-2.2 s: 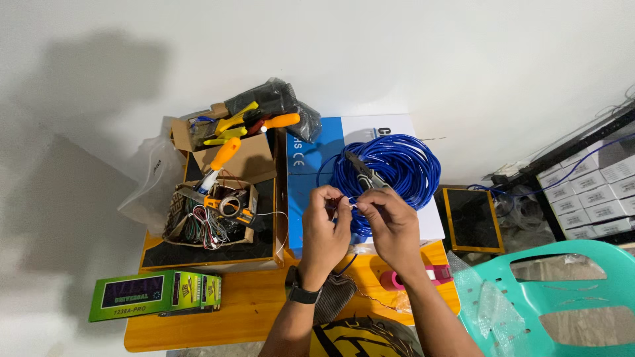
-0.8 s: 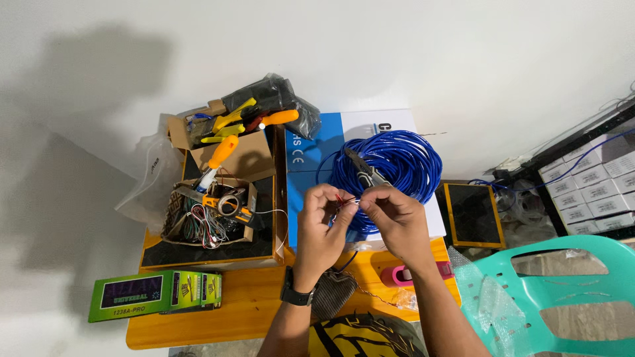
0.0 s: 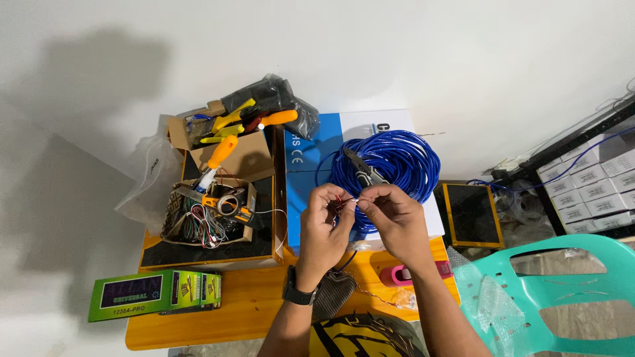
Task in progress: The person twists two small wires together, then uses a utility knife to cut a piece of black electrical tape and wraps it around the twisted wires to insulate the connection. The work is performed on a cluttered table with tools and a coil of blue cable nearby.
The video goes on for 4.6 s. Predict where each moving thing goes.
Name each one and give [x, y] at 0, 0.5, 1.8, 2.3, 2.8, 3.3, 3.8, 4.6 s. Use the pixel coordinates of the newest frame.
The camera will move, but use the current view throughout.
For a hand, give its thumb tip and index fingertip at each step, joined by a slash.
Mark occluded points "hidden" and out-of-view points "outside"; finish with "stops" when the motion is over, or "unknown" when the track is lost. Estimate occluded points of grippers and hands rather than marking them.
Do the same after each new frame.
left hand: [352, 205]/[343, 191] [355, 206]/[348, 193] [354, 207]/[343, 198] [344, 205]/[330, 193] [347, 208]/[334, 192] [351, 206]/[339, 198] [344, 207]/[329, 196] [345, 204]/[330, 195]
right hand: [363, 205]/[364, 196] [365, 205]/[368, 195] [363, 201]/[364, 204] [364, 207]/[360, 201] [359, 209]/[356, 203] [367, 205]/[374, 212] [361, 210]/[356, 202] [362, 211]/[360, 193]

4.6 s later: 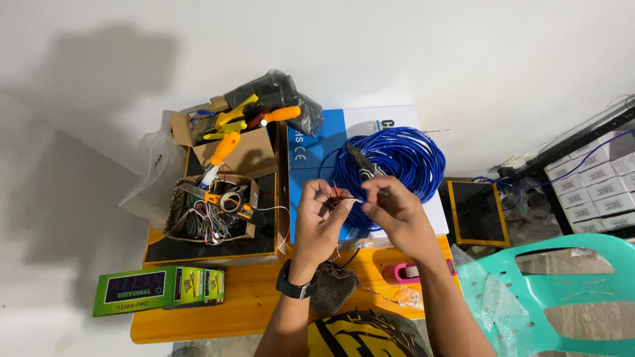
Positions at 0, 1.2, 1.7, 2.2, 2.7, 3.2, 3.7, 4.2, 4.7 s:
left hand: [349, 202]/[333, 193] [346, 200]/[330, 195] [348, 201]/[332, 194] [347, 199]/[332, 193] [349, 201]/[334, 195] [353, 203]/[340, 193] [346, 201]/[333, 189] [346, 201]/[334, 189] [350, 202]/[349, 192]
right hand: [366, 209]/[365, 191] [363, 206]/[368, 193] [361, 204]/[364, 200] [363, 204]/[363, 194] [362, 203]/[363, 201] [372, 201]/[367, 205] [366, 200]/[369, 191] [365, 199]/[366, 194] [378, 197]/[371, 199]

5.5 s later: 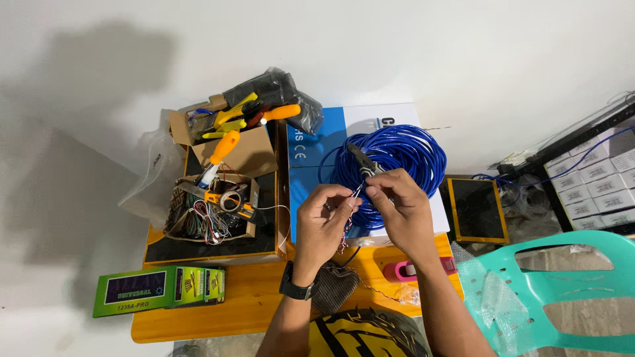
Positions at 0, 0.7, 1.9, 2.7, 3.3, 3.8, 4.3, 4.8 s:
bundle of thin red, white and black wires: [352, 200] [345, 201] [344, 205] [349, 208] [347, 204] [350, 211] [341, 205] [339, 205]
left hand: [351, 201]/[349, 193] [358, 212]/[353, 193] [350, 205]/[349, 203] [359, 207]/[350, 207] [354, 207]/[342, 207] [361, 207]/[344, 211] [348, 204]/[334, 201] [349, 204]/[336, 201]
right hand: [370, 190]/[368, 182] [370, 198]/[370, 182] [363, 204]/[362, 197] [371, 201]/[369, 209] [363, 210]/[361, 201] [371, 204]/[368, 206] [362, 206]/[362, 196] [361, 210]/[361, 200]

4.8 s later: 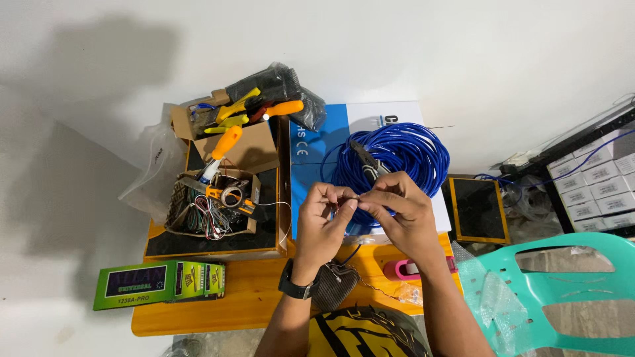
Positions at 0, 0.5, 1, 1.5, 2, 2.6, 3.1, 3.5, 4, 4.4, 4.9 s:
bundle of thin red, white and black wires: [342, 202] [345, 203] [346, 203] [342, 203] [345, 205] [343, 202] [347, 205] [343, 204] [360, 224] [365, 229] [378, 225]
left hand: [352, 202]/[339, 199] [355, 202]/[341, 202] [355, 201]/[341, 204] [352, 202]/[338, 201] [357, 203]/[343, 203] [352, 201]/[337, 195] [362, 210]/[347, 188] [352, 208]/[339, 183] [357, 229]/[359, 210] [359, 223]/[360, 218] [371, 228]/[375, 222]
right hand: [364, 208]/[364, 198] [371, 200]/[365, 197] [366, 210]/[368, 209] [370, 205]/[369, 192] [370, 206]/[369, 209] [360, 208]/[362, 196] [375, 199]/[371, 205] [364, 210]/[367, 198] [383, 210]/[382, 215] [392, 210]/[392, 221] [387, 233]/[379, 218]

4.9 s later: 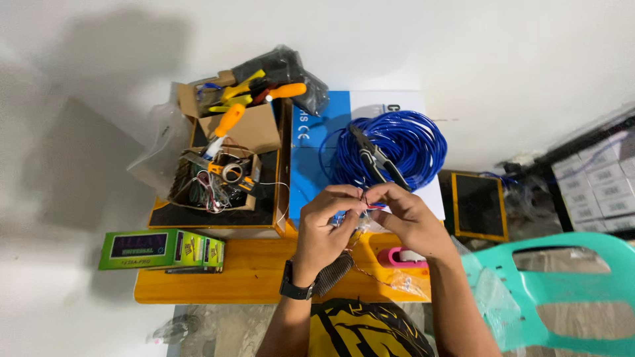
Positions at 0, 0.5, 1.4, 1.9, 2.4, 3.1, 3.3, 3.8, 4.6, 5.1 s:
bundle of thin red, white and black wires: [365, 207] [374, 210] [397, 203] [400, 198] [392, 201] [352, 213] [342, 206] [328, 194] [317, 177] [307, 176]
left hand: [357, 209]/[361, 203] [355, 219]/[355, 209] [386, 203]/[381, 196] [388, 198]/[385, 199] [383, 204]/[374, 187] [349, 210]/[331, 176] [339, 204]/[321, 170] [324, 194]/[316, 164] [312, 183]/[304, 159] [301, 181]/[295, 171]
right hand: [375, 217]/[367, 201] [399, 204]/[398, 201] [420, 200]/[417, 194] [423, 191]/[416, 186] [410, 202]/[401, 191] [361, 213]/[356, 208] [352, 209]/[347, 202] [337, 188]/[340, 192] [311, 193]/[327, 172] [319, 189]/[321, 178]

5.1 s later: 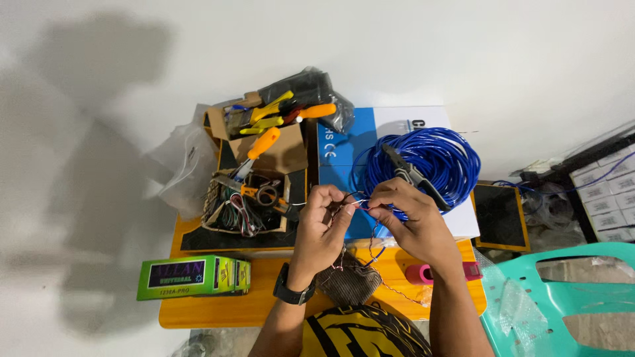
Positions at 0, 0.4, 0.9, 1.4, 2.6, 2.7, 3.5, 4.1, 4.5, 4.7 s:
bundle of thin red, white and black wires: [357, 203] [354, 205] [358, 203] [353, 204] [358, 210] [367, 211] [350, 204] [379, 186] [405, 130] [405, 130]
left hand: [350, 208]/[343, 198] [350, 208]/[342, 200] [356, 209]/[348, 200] [356, 207]/[347, 198] [363, 216]/[360, 206] [364, 213]/[362, 203] [348, 215]/[337, 186] [364, 217]/[365, 192] [374, 135]/[371, 129] [368, 133]/[367, 126]
right hand: [370, 216]/[373, 206] [369, 220]/[365, 208] [368, 218]/[369, 206] [370, 217]/[367, 207] [371, 214]/[370, 206] [373, 214]/[373, 206] [370, 210]/[372, 204] [446, 139]/[444, 142] [475, 127]/[475, 124] [458, 123]/[460, 115]

